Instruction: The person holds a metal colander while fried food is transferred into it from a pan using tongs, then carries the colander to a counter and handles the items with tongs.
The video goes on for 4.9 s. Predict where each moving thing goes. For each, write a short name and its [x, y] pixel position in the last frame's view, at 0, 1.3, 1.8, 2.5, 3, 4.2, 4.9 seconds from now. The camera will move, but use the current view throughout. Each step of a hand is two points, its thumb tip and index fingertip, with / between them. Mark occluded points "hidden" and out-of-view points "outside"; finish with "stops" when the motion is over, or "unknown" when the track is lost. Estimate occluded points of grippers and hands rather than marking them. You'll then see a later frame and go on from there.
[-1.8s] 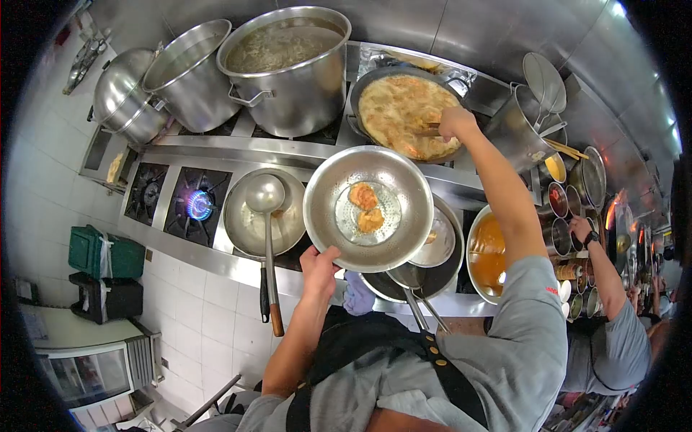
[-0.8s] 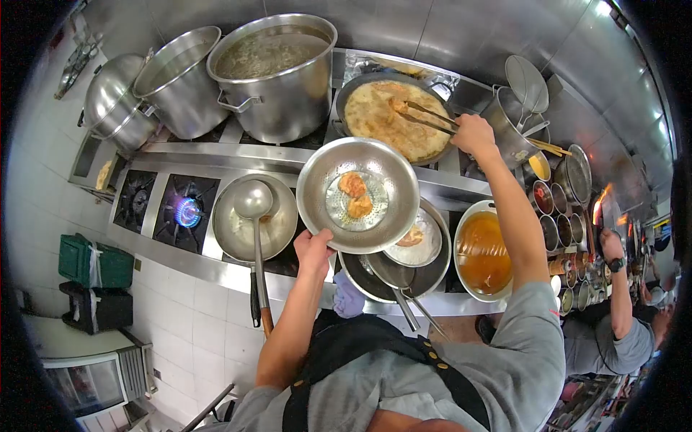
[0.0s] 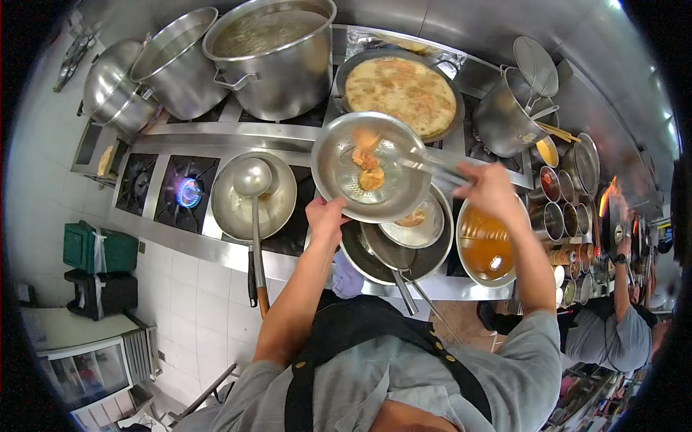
metal colander: [371, 167] [358, 184] [359, 184] [365, 172] [369, 173] [355, 185] [364, 178]
metal tongs: [432, 168] [445, 118] [435, 118] [445, 111] [442, 116] [411, 98] [423, 120]
fried food piece: [365, 139] [332, 188] [333, 188] [338, 177] [342, 179] [329, 189] [338, 182]
fried food piece: hidden hidden hidden [410, 89] [384, 158] [373, 168] [383, 163]
left hand: [344, 198]/[342, 193] [329, 222]/[327, 217] [329, 222]/[326, 217] [337, 206]/[337, 198] [341, 207]/[339, 203] [326, 222]/[325, 218] [335, 215]/[332, 209]
right hand: [459, 197]/[463, 167] [478, 134]/[479, 129] [462, 123]/[462, 122] [474, 138]/[478, 123] [477, 143]/[480, 121] [436, 117]/[442, 104] [439, 132]/[448, 127]

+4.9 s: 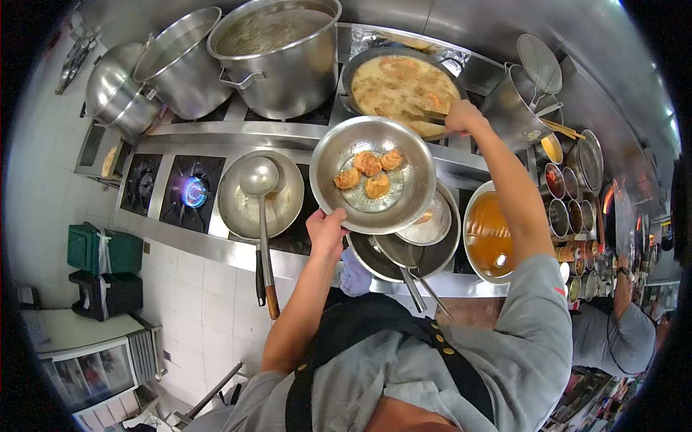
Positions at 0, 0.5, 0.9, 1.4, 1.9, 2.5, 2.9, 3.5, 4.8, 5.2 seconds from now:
metal tongs: [430, 117] [449, 101] [439, 118] [432, 98] [422, 87] [424, 91] [423, 103] [435, 107] [433, 98] [407, 96]
fried food piece: [347, 179] [350, 169] [356, 168] [360, 176] [348, 186] [347, 191] [350, 189] [353, 186] [355, 179] [345, 184]
fried food piece: [391, 160] [394, 152] [401, 155] [406, 161] [396, 167] [395, 173] [399, 173] [402, 170] [400, 165] [391, 167]
fried food piece: hidden hidden hidden [357, 156] [344, 164] [343, 169] [348, 168] [350, 166] [356, 158] [345, 162]
left hand: [344, 212]/[341, 206] [347, 200]/[345, 192] [354, 197]/[352, 193] [354, 205]/[352, 198] [341, 219]/[340, 213] [339, 225]/[338, 217] [344, 223]/[343, 216] [347, 216]/[347, 210] [350, 207]/[348, 201] [339, 214]/[339, 209]
right hand: [447, 129]/[454, 124] [468, 121]/[474, 122] [472, 144]/[472, 135] [457, 115]/[463, 101] [438, 105]/[443, 94] [439, 101]/[441, 92] [438, 115]/[444, 108] [460, 124]/[466, 116] [460, 116]/[464, 100] [425, 107]/[429, 102]

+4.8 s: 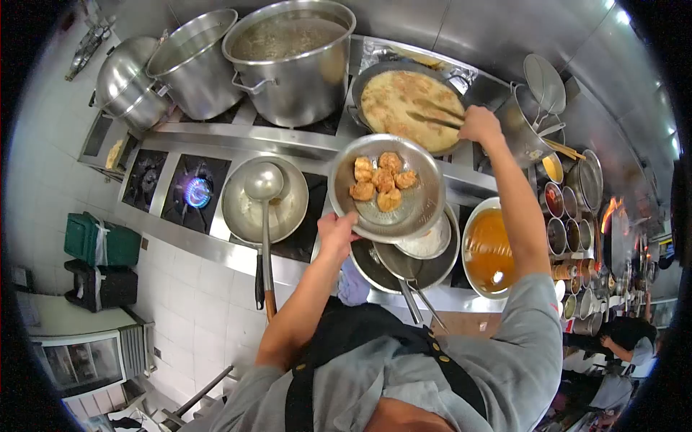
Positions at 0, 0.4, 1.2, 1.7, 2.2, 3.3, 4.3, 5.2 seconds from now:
metal colander: [386, 188] [377, 193] [375, 193] [374, 193] [380, 195] [388, 198] [393, 191] [387, 203]
metal tongs: [440, 116] [415, 111] [408, 89] [413, 96] [429, 108] [444, 131] [456, 141] [446, 109]
fried food piece: [361, 190] [351, 195] [350, 196] [348, 196] [356, 196] [363, 200] [369, 193] [360, 204]
fried food piece: [363, 170] [352, 173] [351, 174] [349, 174] [357, 174] [365, 178] [370, 172] [363, 181]
fried food piece: [390, 162] [379, 164] [380, 165] [377, 164] [385, 166] [393, 171] [396, 166] [391, 173]
fried food piece: hidden hidden hidden hidden hidden hidden [418, 131] [405, 213]
left hand: [355, 217]/[353, 211] [344, 224]/[343, 218] [343, 226]/[342, 220] [341, 227]/[340, 221] [346, 227]/[346, 219] [355, 229]/[353, 223] [363, 215]/[361, 214] [352, 235]/[350, 229]
right hand: [465, 134]/[470, 119] [432, 123]/[436, 119] [426, 92]/[425, 89] [435, 101]/[435, 93] [455, 123]/[457, 111] [468, 146]/[468, 131] [491, 169]/[488, 157] [461, 122]/[464, 111]

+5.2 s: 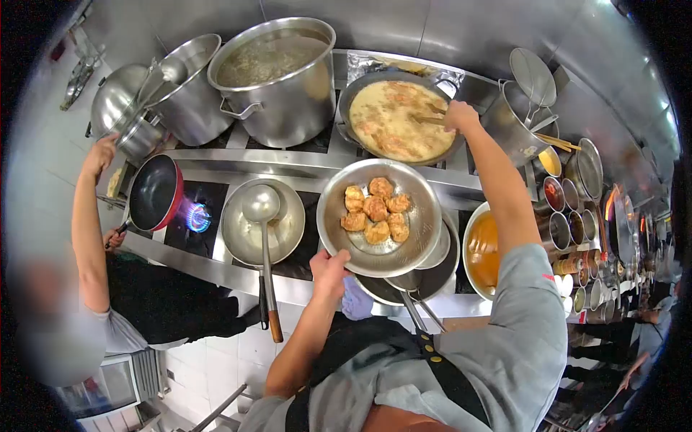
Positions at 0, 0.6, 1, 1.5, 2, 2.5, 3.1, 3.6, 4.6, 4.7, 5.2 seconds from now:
metal tongs: [434, 116] [423, 120] [421, 125] [433, 132] [434, 128] [440, 142] [437, 139] [458, 123] [417, 127] [403, 141] [433, 134]
right hand: [450, 127]/[452, 116] [436, 130]/[443, 124] [434, 138]/[442, 134] [454, 144]/[459, 133] [448, 144]/[450, 135] [461, 155]/[464, 147] [460, 151]/[461, 141] [470, 131]/[481, 136] [440, 145]/[453, 140] [432, 157]/[437, 150] [461, 141]/[465, 133]

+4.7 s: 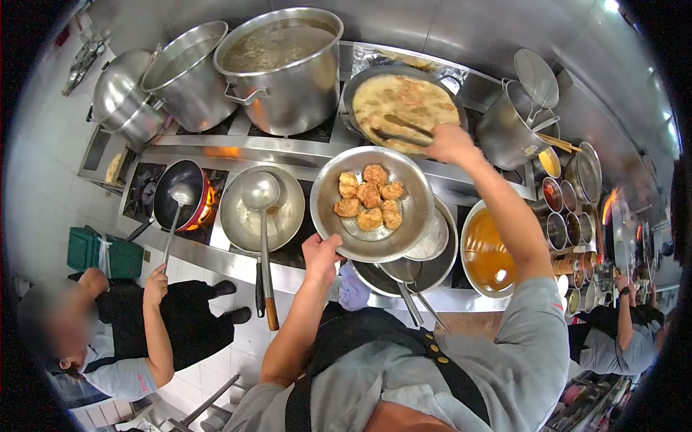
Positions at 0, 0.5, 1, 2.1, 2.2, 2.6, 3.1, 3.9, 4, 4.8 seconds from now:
metal tongs: [407, 132] [436, 126] [429, 89] [463, 121] [462, 124] [452, 123] [457, 135] [440, 118] [445, 119] [441, 109]
right hand: [435, 149]/[440, 143] [464, 135]/[468, 127] [444, 97]/[448, 94] [486, 131]/[494, 127] [484, 134]/[495, 135] [462, 129]/[471, 136] [477, 147]/[485, 141] [461, 127]/[461, 121] [469, 129]/[470, 124] [456, 119]/[460, 111]

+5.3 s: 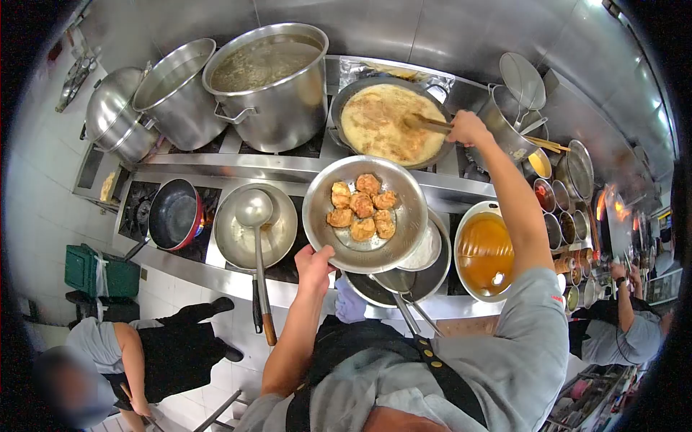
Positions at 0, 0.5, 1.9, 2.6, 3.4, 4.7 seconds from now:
metal tongs: [430, 124] [442, 131] [400, 127] [403, 133] [402, 124] [428, 144]
fried food piece: [341, 194] [353, 193] [331, 206] [338, 202] [342, 203] [346, 200]
fried food piece: [368, 185] [378, 185] [353, 192] [361, 189] [365, 191] [370, 188]
fried food piece: hidden hidden [363, 203] [370, 203] [374, 204] [379, 203]
left hand: [331, 249]/[331, 241] [344, 242]/[344, 235] [326, 259]/[325, 253] [329, 258]/[328, 250] [332, 259]/[331, 251] [335, 256]/[334, 247]
right hand: [451, 139]/[457, 127] [465, 152]/[467, 151] [417, 137]/[427, 134] [415, 143]/[422, 140] [415, 135]/[420, 128] [436, 160]/[444, 145]

